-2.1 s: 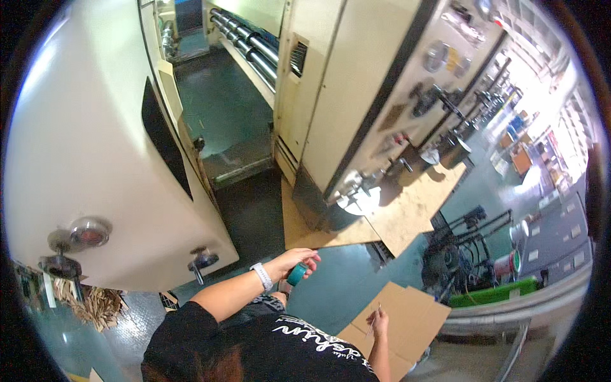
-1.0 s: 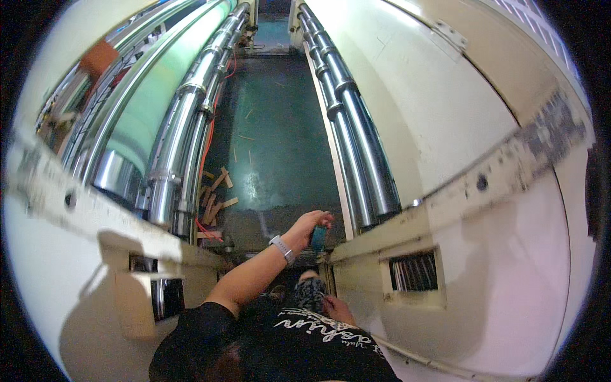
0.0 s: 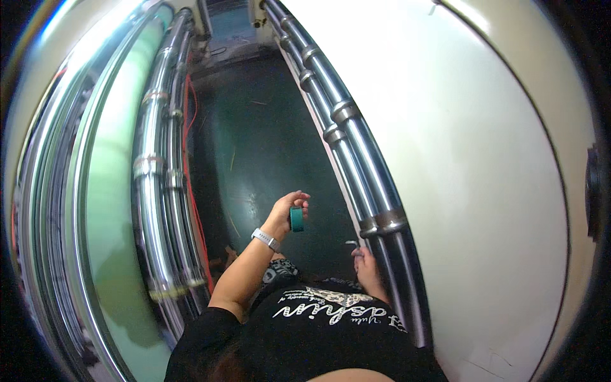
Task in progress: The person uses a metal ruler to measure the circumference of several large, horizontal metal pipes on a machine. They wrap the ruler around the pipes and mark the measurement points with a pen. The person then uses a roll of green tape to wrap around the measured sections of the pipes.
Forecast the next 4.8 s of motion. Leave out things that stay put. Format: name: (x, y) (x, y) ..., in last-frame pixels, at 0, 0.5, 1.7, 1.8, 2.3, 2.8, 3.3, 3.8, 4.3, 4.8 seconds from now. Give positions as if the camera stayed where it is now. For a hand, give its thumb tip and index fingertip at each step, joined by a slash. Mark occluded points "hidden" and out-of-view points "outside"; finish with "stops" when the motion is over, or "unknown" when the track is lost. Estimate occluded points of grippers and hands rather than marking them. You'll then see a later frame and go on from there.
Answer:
green tape measure: (296, 219) (267, 128) (262, 79) (259, 80) (267, 84) (276, 89) (266, 79) (273, 80) (269, 92) (257, 95)
large silver hex key: (356, 247) (330, 142) (325, 144) (323, 146) (353, 139) (343, 131) (296, 112) (273, 126) (295, 176) hidden
small thin hex key: hidden (349, 124) hidden hidden hidden hidden hidden (289, 88) (287, 100) (271, 100)
left hand: (300, 190)/(307, 196) (277, 106)/(283, 113) (280, 74)/(279, 80) (277, 74)/(276, 81) (288, 80)/(286, 87) (295, 81)/(295, 90) (288, 80)/(291, 89) (293, 86)/(287, 92) (289, 102)/(284, 105) (278, 98)/(274, 102)
right hand: (359, 251)/(355, 252) (345, 127)/(341, 128) (347, 127)/(357, 128) (345, 130)/(357, 123) (353, 137)/(362, 134) (333, 134)/(337, 129) (294, 103)/(298, 107) (280, 122)/(278, 121) (306, 164)/(309, 166) (364, 131)/(375, 132)

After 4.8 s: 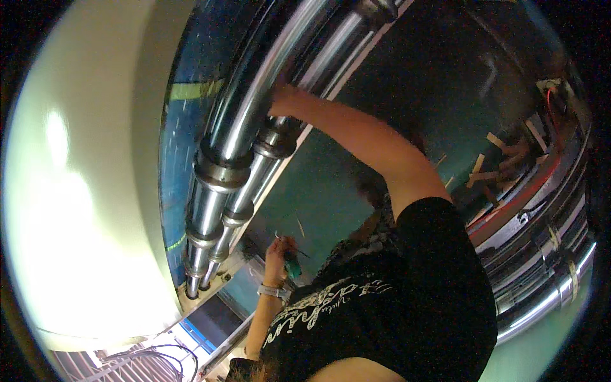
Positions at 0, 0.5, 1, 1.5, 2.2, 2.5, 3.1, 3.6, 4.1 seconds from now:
green tape measure: (292, 265) (299, 266) (298, 257) (305, 252) (304, 247) (302, 245) (302, 245) (302, 250) (297, 258)
small thin hex key: (290, 245) (297, 246) (294, 238) (300, 232) (300, 227) (299, 224) (298, 222) (296, 225) (291, 235)
left hand: (284, 238)/(291, 239) (293, 240)/(298, 241) (294, 233)/(300, 234) (300, 226)/(306, 228) (298, 224)/(303, 223) (298, 220)/(303, 221) (295, 219)/(302, 219) (297, 225)/(303, 222) (293, 236)/(300, 233)
right hand: (258, 110)/(250, 96) (247, 103)/(241, 90) (241, 96)/(235, 84) (238, 97)/(232, 87) (240, 99)/(234, 90) (240, 98)/(234, 90) (245, 100)/(239, 93) (242, 105)/(236, 99) (289, 133)/(285, 126)

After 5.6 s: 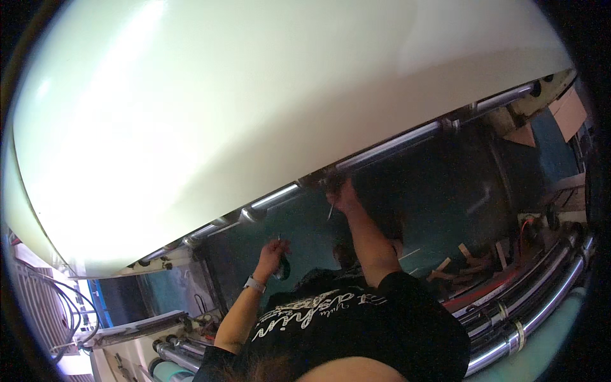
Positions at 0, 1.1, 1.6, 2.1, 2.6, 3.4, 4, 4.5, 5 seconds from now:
green tape measure: (282, 268) (271, 269) (253, 276) (212, 243) (215, 238) (214, 236) (219, 237) (224, 232) (222, 229)
large silver hex key: (333, 203) (292, 249) (273, 260) (328, 189) (323, 187) (329, 196) (317, 195) (306, 217) (303, 204)
small thin hex key: (282, 245) (272, 236) hidden hidden hidden hidden hidden hidden hidden
left hand: (283, 242)/(288, 245) (275, 244)/(277, 229) (263, 257)/(267, 235) (216, 224)/(217, 221) (217, 218)/(217, 214) (216, 221)/(217, 215) (217, 222)/(215, 212) (225, 217)/(224, 214) (220, 215)/(222, 212)
right hand: (348, 170)/(330, 175) (279, 244)/(278, 243) (262, 262)/(263, 256) (317, 168)/(322, 173) (315, 168)/(320, 174) (342, 161)/(324, 167) (318, 170)/(306, 175) (305, 185)/(298, 191) (297, 179)/(300, 188)

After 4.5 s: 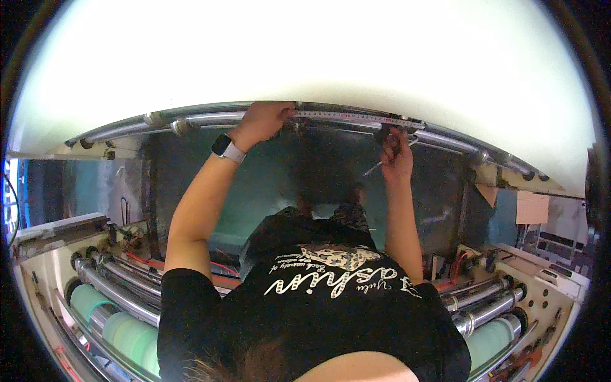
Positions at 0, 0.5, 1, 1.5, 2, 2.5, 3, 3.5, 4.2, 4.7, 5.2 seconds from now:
green tape measure: (273, 130) (273, 124) (278, 122) (282, 121) (282, 120) (282, 120) (284, 121) (284, 120) (282, 120) (279, 119) (268, 124)
large silver hex key: (388, 159) (392, 146) (392, 144) (392, 145) (391, 144) (391, 145) (393, 145) (394, 144) (393, 144) (391, 145) (379, 150)
right hand: (407, 132)/(394, 133) (401, 123)/(399, 132) (399, 121)/(397, 126) (398, 120)/(399, 128) (398, 120)/(400, 130) (397, 120)/(398, 128) (398, 117)/(400, 128) (398, 116)/(398, 125) (397, 115)/(396, 123) (399, 116)/(393, 123) (400, 126)/(389, 127)

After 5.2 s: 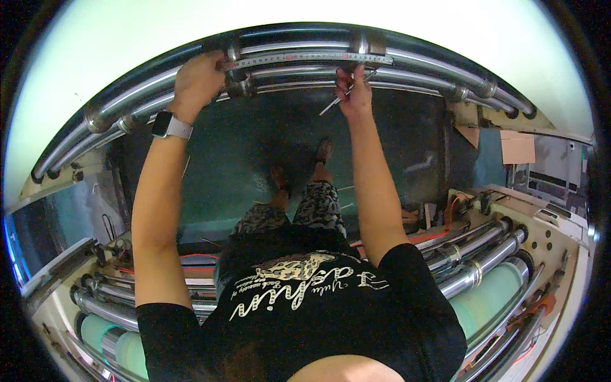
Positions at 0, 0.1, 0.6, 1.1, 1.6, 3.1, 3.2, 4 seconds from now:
green tape measure: (209, 92) (209, 93) (206, 95) (203, 96) (203, 96) (204, 95) (204, 95) (187, 102)
large silver hex key: (343, 95) (343, 94) (335, 94) (334, 95) (333, 96) (332, 93) (332, 93) (373, 72)
left hand: (220, 67)/(221, 61) (219, 67)/(221, 62) (219, 65)/(219, 61) (220, 64)/(219, 62) (218, 63)/(219, 60) (215, 63)/(218, 60) (216, 63)/(219, 60) (214, 72)/(212, 71)
right hand: (361, 65)/(349, 69) (362, 65)/(348, 67) (343, 63)/(340, 69) (341, 63)/(337, 69) (338, 63)/(335, 70) (337, 63)/(335, 68) (338, 63)/(335, 68) (362, 56)/(362, 60)

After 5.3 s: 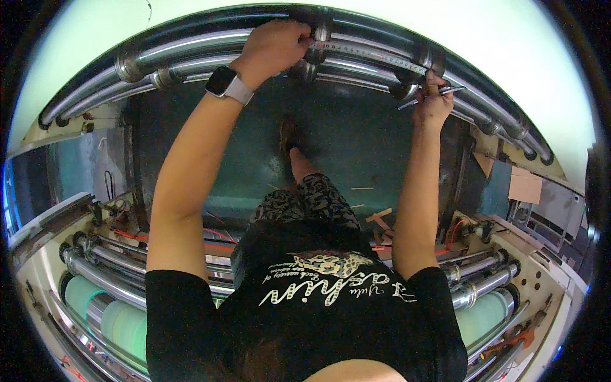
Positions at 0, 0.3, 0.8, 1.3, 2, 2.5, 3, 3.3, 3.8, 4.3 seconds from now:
green tape measure: (283, 65) (277, 64) (277, 64) (272, 69) (273, 71) (272, 71) (275, 70) (274, 70) (272, 70) (268, 70)
large silver hex key: (429, 97) (428, 98) (426, 99) (424, 98) (424, 97) (423, 96) (423, 96) (424, 96) (421, 97) (389, 102)
right hand: (429, 73)/(432, 80) (427, 73)/(430, 80) (427, 73)/(429, 80) (426, 72)/(428, 80) (426, 74)/(425, 80) (428, 74)/(427, 78) (427, 74)/(428, 78) (427, 73)/(428, 78) (427, 74)/(428, 81) (412, 76)/(398, 77)

